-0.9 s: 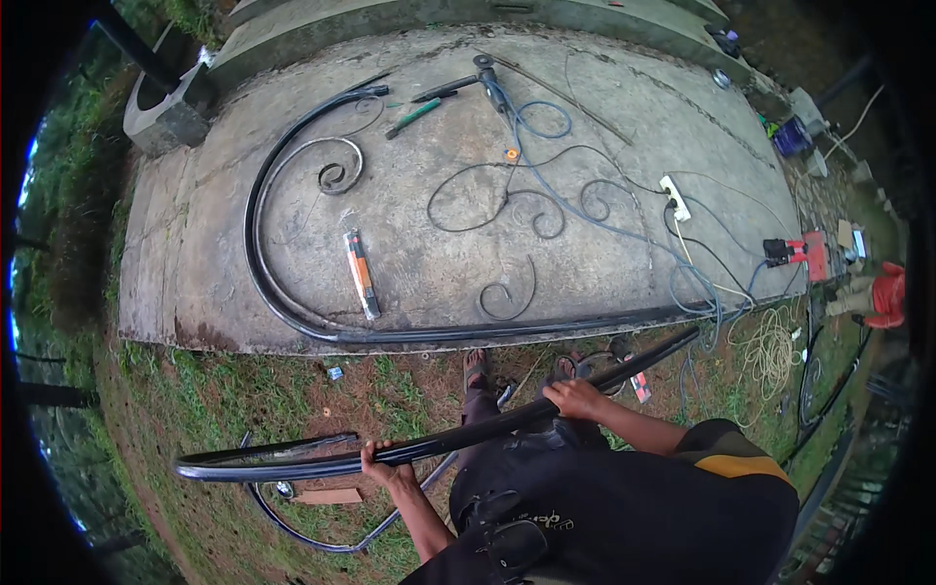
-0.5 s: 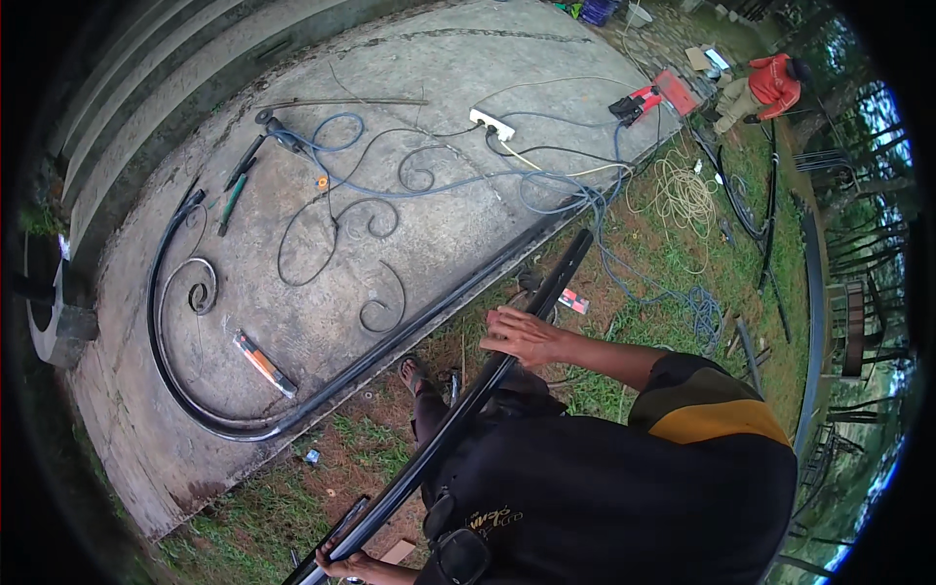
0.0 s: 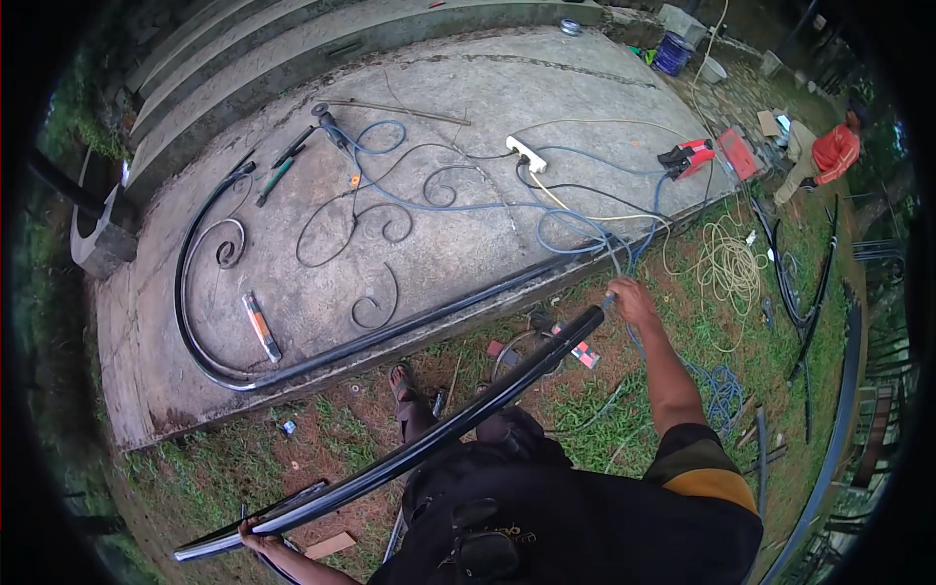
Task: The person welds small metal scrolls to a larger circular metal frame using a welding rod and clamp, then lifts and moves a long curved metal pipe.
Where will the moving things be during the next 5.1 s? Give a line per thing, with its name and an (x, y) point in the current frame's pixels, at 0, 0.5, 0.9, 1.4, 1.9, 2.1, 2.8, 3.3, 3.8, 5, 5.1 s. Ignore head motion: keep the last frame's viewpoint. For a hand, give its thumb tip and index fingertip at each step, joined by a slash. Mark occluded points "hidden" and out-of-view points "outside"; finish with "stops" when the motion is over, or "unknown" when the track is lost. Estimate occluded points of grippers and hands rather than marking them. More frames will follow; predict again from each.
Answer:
long curved black metal pipe with inner scroll: (380, 472) (346, 504) (232, 510) (184, 495) (171, 503) (174, 507) outside outside outside outside outside
left hand: (241, 519)/(245, 523) (242, 534)/(246, 534) (234, 491)/(238, 492) (214, 499)/(226, 491) (182, 498)/(191, 485) (178, 497)/(184, 492) outside outside outside outside outside
right hand: (622, 298)/(615, 288) (723, 275)/(739, 264) (270, 422)/(254, 382) (254, 479)/(241, 458) (239, 496)/(227, 475) (243, 487)/(236, 467) (216, 582)/(201, 569) outside/(205, 584) outside outside outside/(180, 584)

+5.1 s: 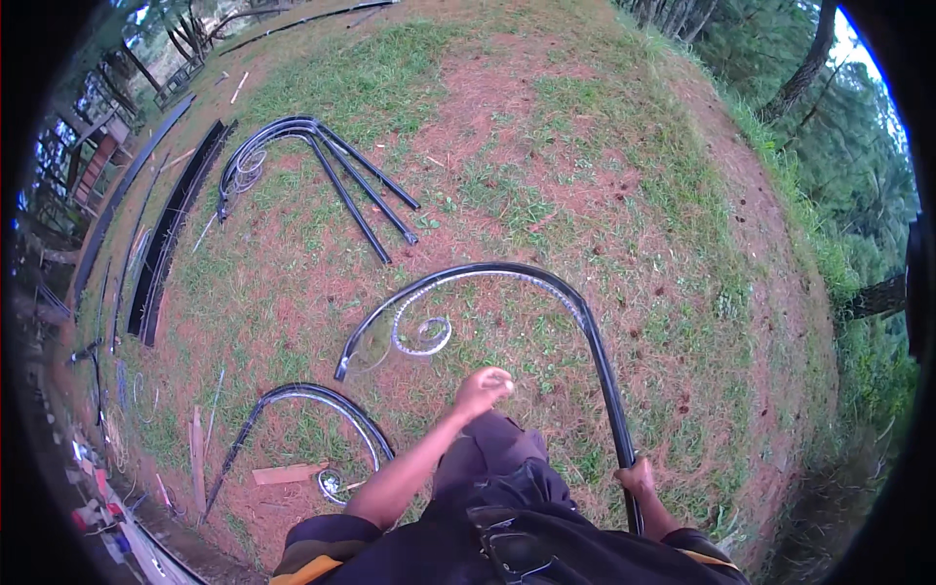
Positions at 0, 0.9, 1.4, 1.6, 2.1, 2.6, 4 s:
long curved black metal pipe with inner scroll: (588, 322) (563, 300) stops
left hand: (508, 389)/(507, 379) (538, 532)/(538, 530) (487, 491)/(490, 491) (414, 407)/(417, 407) (311, 253)/(311, 251) (438, 348)/(437, 343) (482, 395)/(479, 396)
right hand: (617, 474)/(628, 472) (640, 402)/(638, 391) (609, 345)/(608, 334) (568, 307)/(570, 297) (536, 244)/(537, 236) (580, 195)/(574, 192) (560, 182)/(561, 184)

